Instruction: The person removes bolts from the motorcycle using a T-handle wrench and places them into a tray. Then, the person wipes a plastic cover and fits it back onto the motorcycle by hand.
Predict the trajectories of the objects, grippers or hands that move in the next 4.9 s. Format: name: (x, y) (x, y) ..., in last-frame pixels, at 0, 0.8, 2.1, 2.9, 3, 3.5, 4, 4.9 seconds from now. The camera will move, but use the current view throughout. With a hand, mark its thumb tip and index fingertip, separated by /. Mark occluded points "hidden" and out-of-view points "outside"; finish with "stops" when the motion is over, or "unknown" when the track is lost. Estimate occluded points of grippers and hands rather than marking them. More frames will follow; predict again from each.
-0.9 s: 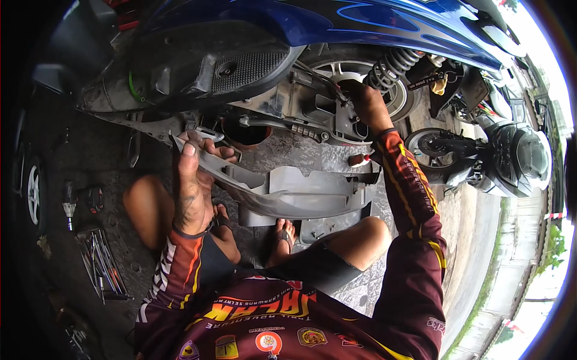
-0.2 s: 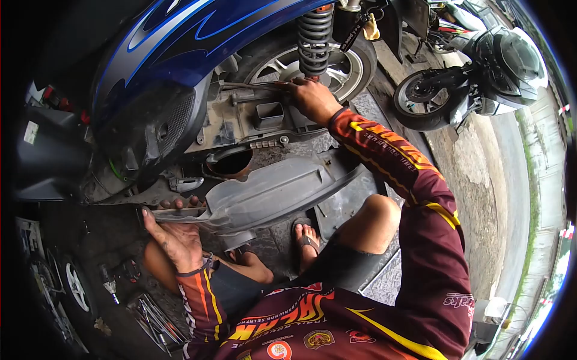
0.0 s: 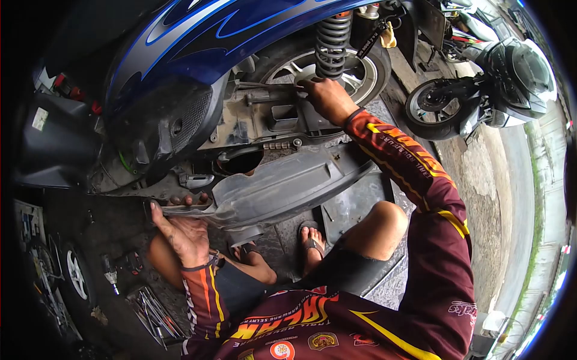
gray plastic air filter cover: (275, 189) (276, 173) (317, 153) (303, 112) (299, 114) (302, 109) (314, 106) (302, 115)
left hand: (148, 206)/(175, 199) (164, 175)/(193, 165) (221, 152)/(242, 154) (206, 152)/(195, 143) (209, 157)/(194, 147) (311, 129)/(311, 93) (305, 131)/(310, 78) (297, 92)/(297, 82)
right hand: (311, 94)/(303, 86) (318, 105)/(311, 98) (389, 176)/(392, 140) (375, 133)/(368, 88) (370, 132)/(360, 87) (352, 123)/(345, 82) (362, 124)/(372, 87) (359, 130)/(362, 90)

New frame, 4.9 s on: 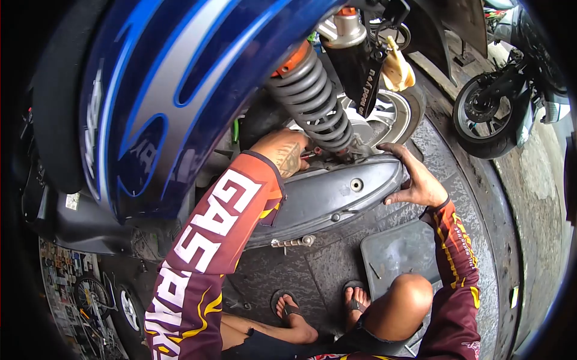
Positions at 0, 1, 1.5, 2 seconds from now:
left hand: (303, 167)/(303, 151) (290, 174)/(288, 161) (288, 175)/(294, 156) (291, 165)/(295, 148)
right hand: (387, 206)/(386, 147) (395, 196)/(384, 149) stops

